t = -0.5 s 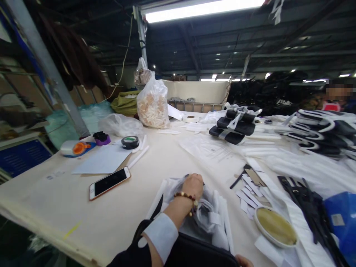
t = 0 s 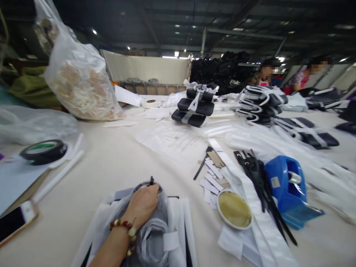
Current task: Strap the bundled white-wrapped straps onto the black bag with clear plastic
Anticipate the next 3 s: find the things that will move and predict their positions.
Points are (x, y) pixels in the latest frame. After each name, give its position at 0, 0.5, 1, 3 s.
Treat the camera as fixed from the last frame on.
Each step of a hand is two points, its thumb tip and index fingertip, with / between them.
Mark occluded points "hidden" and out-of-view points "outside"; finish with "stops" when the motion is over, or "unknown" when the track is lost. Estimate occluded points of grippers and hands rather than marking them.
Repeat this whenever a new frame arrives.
black bag with white-wrapped straps: (142, 245) (142, 228) (142, 223) (148, 225)

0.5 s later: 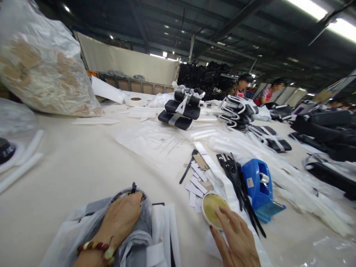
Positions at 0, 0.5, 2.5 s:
black bag with white-wrapped straps: (120, 245) (120, 239) (128, 239)
left hand: (132, 200)/(139, 207) (132, 200)/(141, 208) (140, 201)/(141, 206)
right hand: (210, 224)/(209, 211) (224, 178)/(228, 190) (243, 185)/(227, 181)

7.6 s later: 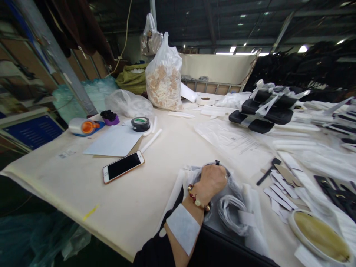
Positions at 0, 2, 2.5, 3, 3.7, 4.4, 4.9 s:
black bag with white-wrapped straps: hidden (216, 229) (217, 228) (215, 227) (218, 235) (216, 238) (218, 239)
clear plastic strip: hidden (225, 158) (226, 159) (229, 168) (207, 230) (211, 237) (210, 234)

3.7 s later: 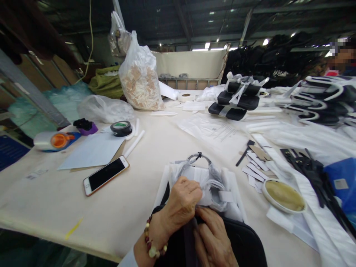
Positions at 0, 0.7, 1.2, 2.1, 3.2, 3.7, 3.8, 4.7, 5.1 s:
clear plastic strip: (194, 215) (198, 220) (196, 217) (197, 211) (201, 216) (203, 218) (206, 221) (204, 221) (203, 224)
left hand: (199, 191)/(200, 201) (206, 206)/(201, 211) (200, 201)/(198, 208) (197, 196)/(200, 204) (200, 195)/(204, 198) (202, 193)/(200, 201) (203, 196)/(203, 202) (206, 228)/(200, 233) (205, 238)/(200, 245)
right hand: (202, 232)/(195, 234) (207, 229)/(199, 229) (203, 222)/(199, 227) (202, 215)/(199, 222) (207, 218)/(202, 223) (212, 228)/(206, 220) (214, 240)/(211, 236) (211, 254)/(202, 252) (210, 250)/(204, 251)

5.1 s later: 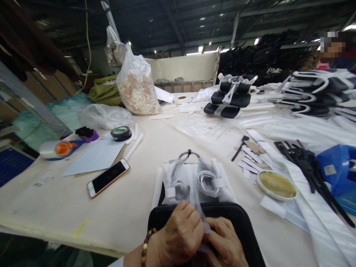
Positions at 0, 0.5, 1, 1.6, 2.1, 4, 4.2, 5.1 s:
left hand: (202, 226)/(198, 234) (201, 231)/(201, 235) (204, 244)/(199, 248) (204, 246)/(200, 250) (199, 240)/(206, 236) (202, 250)/(206, 244) (203, 255)/(206, 247) outside/(205, 246)
right hand: (207, 237)/(202, 240) (215, 252)/(210, 252) (212, 255)/(210, 255) (212, 257)/(205, 255) unknown

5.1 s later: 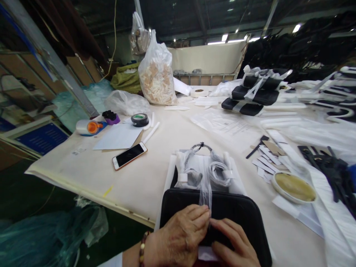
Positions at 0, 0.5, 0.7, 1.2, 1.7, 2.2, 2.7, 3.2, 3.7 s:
left hand: (204, 247)/(212, 224) (207, 240)/(210, 231) (209, 242)/(211, 229) (205, 232)/(207, 236) (204, 231)/(208, 233) (203, 228)/(204, 239) (202, 220)/(207, 231) (197, 221)/(203, 216) (202, 236)/(207, 230)
right hand: (221, 241)/(214, 246) (213, 239)/(207, 231) (216, 241)/(210, 233) (220, 230)/(212, 232) (219, 228)/(211, 228) (219, 224)/(208, 225) (216, 220)/(207, 222) (212, 221)/(204, 221) (213, 221)/(205, 223)

